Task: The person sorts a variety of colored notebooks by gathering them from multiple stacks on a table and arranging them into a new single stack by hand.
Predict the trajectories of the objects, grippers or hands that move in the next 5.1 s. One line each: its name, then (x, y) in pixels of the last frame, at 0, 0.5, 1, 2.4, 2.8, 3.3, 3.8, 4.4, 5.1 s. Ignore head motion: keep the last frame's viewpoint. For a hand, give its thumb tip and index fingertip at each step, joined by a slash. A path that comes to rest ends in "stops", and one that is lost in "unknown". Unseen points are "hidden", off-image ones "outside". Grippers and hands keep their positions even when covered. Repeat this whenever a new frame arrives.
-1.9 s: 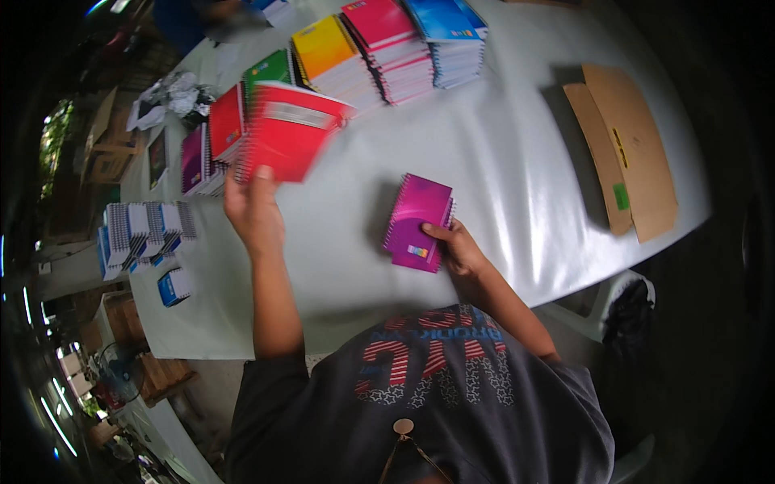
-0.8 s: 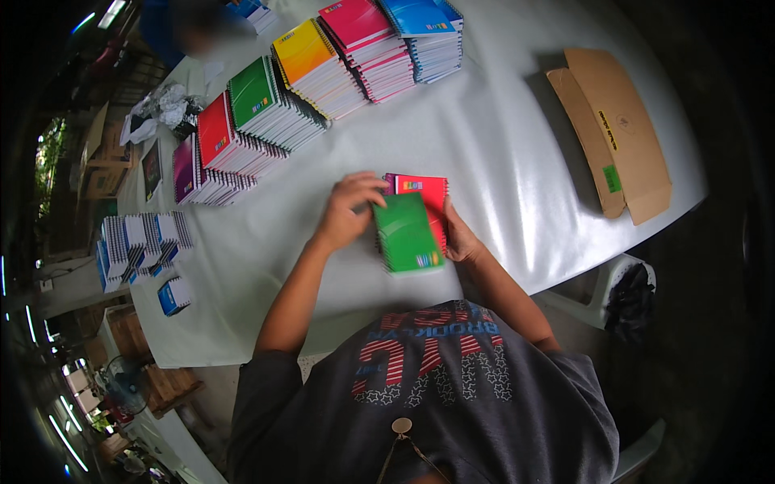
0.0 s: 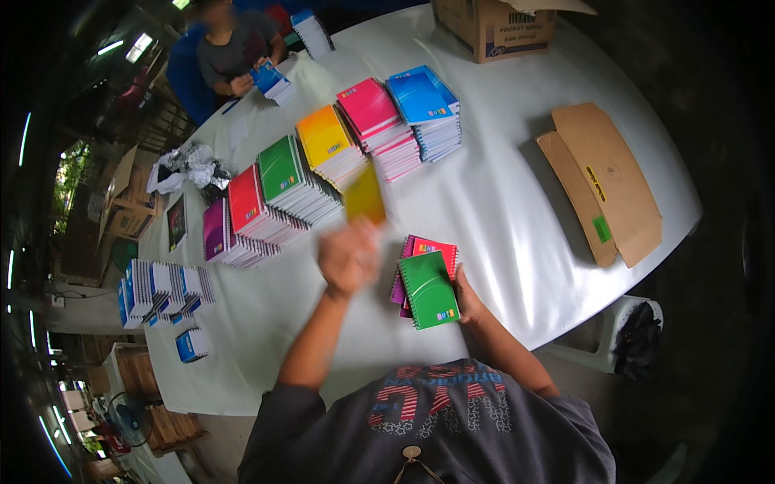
bundle of spiral notebooks: (421, 278) (430, 275) (423, 277) (418, 295) (412, 289) (419, 295) (423, 283) (433, 287) (432, 284)
green spiral notebook: (429, 289) (415, 292) (401, 296) hidden hidden hidden hidden hidden hidden
yellow spiral notebook: (366, 196) (430, 292) (429, 290) (443, 307) hidden hidden hidden hidden hidden
pink spiral notebook: (368, 106) (368, 106) (360, 104) (415, 310) (411, 303) (417, 298) (422, 294) (432, 288) (433, 285)
pink spiral notebook: hidden hidden hidden (367, 111) (367, 111) (367, 111) (367, 111) (367, 111) (379, 170)
left hand: (371, 238)/(367, 232) (427, 277)/(401, 244) (381, 127)/(360, 98) (393, 283)/(409, 266) (411, 314)/(399, 285) (426, 312)/(405, 277) (426, 302)/(424, 288) (398, 199)/(375, 170) (345, 173)/(344, 161)
right hand: (457, 261)/(418, 266) (436, 276)/(419, 271) (439, 266)/(408, 269) (431, 281)/(408, 278) (416, 308)/(414, 282) (420, 317)/(428, 278) (419, 301)/(432, 269) (443, 282)/(432, 270) (465, 257)/(429, 261)

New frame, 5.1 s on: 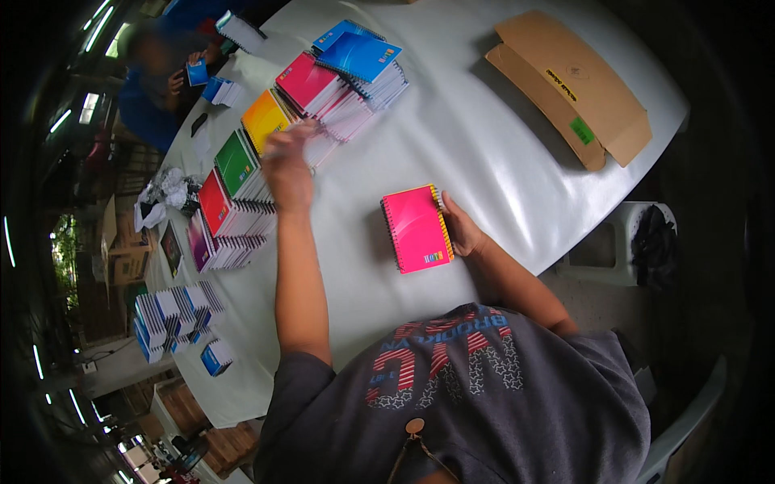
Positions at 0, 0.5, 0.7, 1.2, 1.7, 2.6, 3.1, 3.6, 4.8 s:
bundle of spiral notebooks: (417, 229) (420, 227) (420, 223) (417, 225) (409, 245) (420, 228) (439, 211) (484, 188) (416, 201)
pink spiral notebook: (325, 131) (425, 224) (425, 222) (431, 263) hidden hidden hidden hidden hidden
yellow spiral notebook: (264, 119) (262, 116) (258, 122) (416, 220) (417, 223) (419, 227) (453, 207) hidden (393, 185)
blue spiral notebook: (358, 56) (358, 56) (358, 56) (358, 56) (358, 56) (358, 56) (361, 55) (373, 66) (425, 201)
left hand: (290, 144)/(287, 133) (287, 144)/(278, 122) (267, 144)/(260, 134) (406, 249)/(381, 222) (414, 264)/(393, 228) (389, 229)/(375, 221) (355, 85)/(349, 56) (357, 84)/(346, 70) (443, 230)/(402, 196)
right hand: (443, 192)/(409, 206) (432, 213)/(409, 215) (433, 210)/(409, 213) (423, 232)/(412, 207) (413, 270)/(415, 226) (428, 229)/(414, 213) (461, 205)/(428, 206) (491, 180)/(458, 176) (449, 193)/(420, 185)

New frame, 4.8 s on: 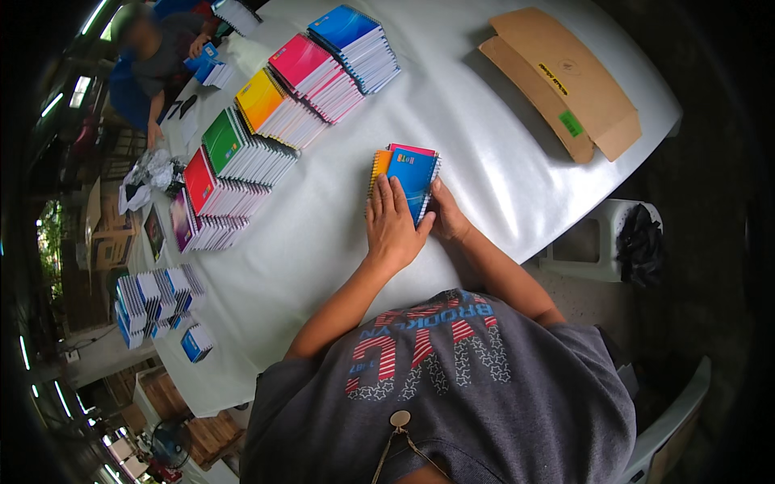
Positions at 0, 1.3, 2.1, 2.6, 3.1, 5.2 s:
bundle of spiral notebooks: (403, 184) (395, 211) (402, 221) (395, 209) (401, 197) (403, 223)
blue spiral notebook: (412, 184) (399, 229) (406, 236) (398, 224) (405, 210) (409, 244)
left hand: (429, 214)/(389, 178) (403, 231)/(378, 194) (412, 240)/(380, 200) (413, 231)/(377, 191) (417, 225)/(408, 198) (410, 251)/(387, 219)
right hand: (437, 176)/(407, 169) (413, 232)/(398, 183) (444, 137)/(436, 142) (417, 246)/(397, 183) (406, 220)/(414, 176) (406, 258)/(411, 198)

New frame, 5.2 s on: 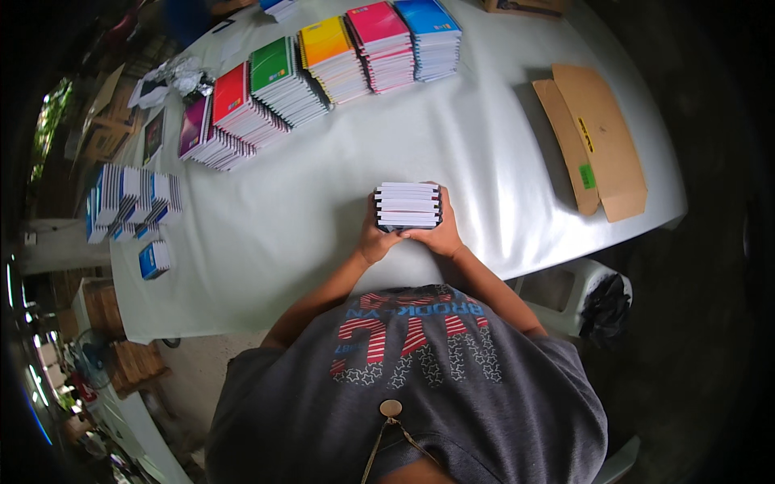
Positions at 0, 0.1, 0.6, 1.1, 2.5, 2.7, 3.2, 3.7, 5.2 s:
bundle of spiral notebooks: (407, 206) (409, 206) (415, 212) (417, 212) (127, 273) (135, 268) (137, 264) (133, 264) (144, 252)
blue spiral notebook: (407, 226) (409, 227) (418, 232) (421, 229) (138, 255) (146, 251) (148, 248) (145, 248) hidden
left hand: (403, 234)/(392, 198) (404, 234)/(397, 200) (412, 240)/(406, 208) (411, 238)/(400, 206) (139, 266)/(150, 264) (148, 263)/(159, 263) (147, 265)/(164, 266) (142, 258)/(153, 250) (309, 111)/(301, 96)
right hand: (400, 237)/(424, 186) (403, 235)/(423, 187) (408, 243)/(427, 198) (408, 246)/(428, 201) (234, 286)/(223, 262) (236, 285)/(226, 263) (239, 285)/(230, 265) (238, 287)/(229, 267) (384, 232)/(380, 215)

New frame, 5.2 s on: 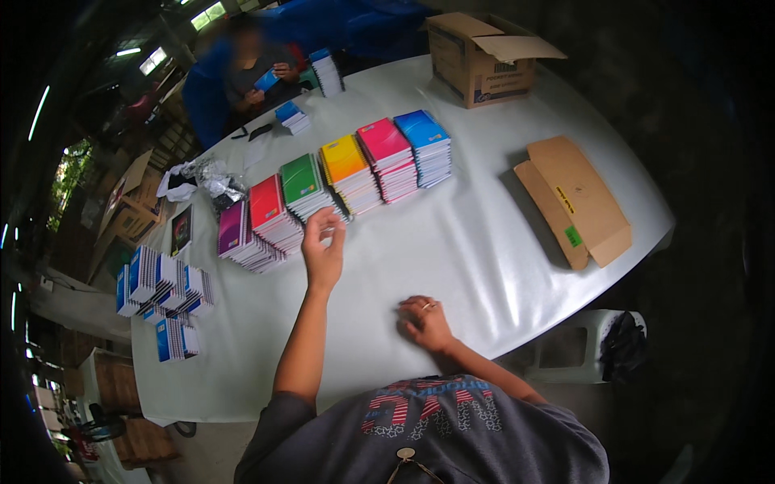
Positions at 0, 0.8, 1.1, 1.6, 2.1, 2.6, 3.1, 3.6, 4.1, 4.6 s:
blue spiral notebook: (421, 128) (423, 126) (422, 125) (465, 167) (431, 287) (421, 295) (395, 267) (394, 273) hidden hidden
pink spiral notebook: (383, 139) (383, 139) (383, 139) (383, 139) (385, 136) (438, 238) (417, 278) (416, 278) (432, 285) (433, 276)
yellow spiral notebook: (344, 157) (344, 157) (344, 157) (344, 157) (344, 157) (344, 157) (344, 157) (338, 155) (409, 286) (407, 283)
left hand: (341, 222)/(332, 209) (432, 139)/(428, 134) (436, 143)/(432, 133) (449, 190)/(456, 178) (410, 164)/(405, 145) (420, 258)/(432, 247) (435, 299)/(433, 275) (360, 175)/(353, 151) (374, 260)/(392, 252) (309, 202)/(304, 189)
right hand: (408, 324)/(403, 309) (404, 333)/(395, 321) (404, 331)/(396, 319) (474, 253)/(440, 255) (438, 276)/(421, 280) (435, 271)/(415, 273) (440, 261)/(411, 269) (422, 283)/(412, 273) stops

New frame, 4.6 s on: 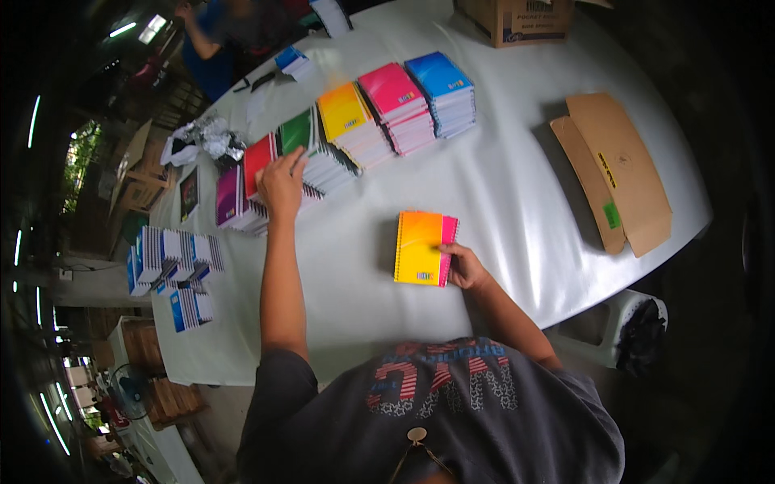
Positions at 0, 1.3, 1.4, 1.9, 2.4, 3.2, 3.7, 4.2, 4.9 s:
yellow spiral notebook: (419, 248) (405, 243) (402, 247) hidden hidden hidden hidden hidden hidden
green spiral notebook: (297, 136) (432, 246) (431, 248) (439, 251) hidden hidden hidden hidden hidden
green spiral notebook: hidden (303, 126) (341, 156) (414, 271) (426, 277) (424, 254) (418, 278) (446, 232) (409, 246)
red spiral notebook: (257, 163) (257, 163) (257, 163) (257, 163) (257, 163) (259, 164) (435, 251) (428, 255) (435, 251)
red spiral notebook: hidden hidden hidden hidden hidden hidden (258, 166) (258, 166) (346, 186)
left hand: (305, 161)/(299, 146) (314, 154)/(307, 141) (330, 173)/(326, 168) (412, 272)/(399, 240) (429, 284)/(412, 262) (264, 186)/(259, 175) (398, 235)/(402, 233) (411, 236)/(403, 207) (331, 220)/(324, 205)
right hand: (440, 246)/(421, 235) (442, 235)/(423, 236) (443, 233)/(423, 236) (425, 267)/(422, 242) (420, 287)/(425, 256) (433, 253)/(421, 245) (449, 235)/(421, 244) (439, 256)/(420, 250) (448, 237)/(424, 241)

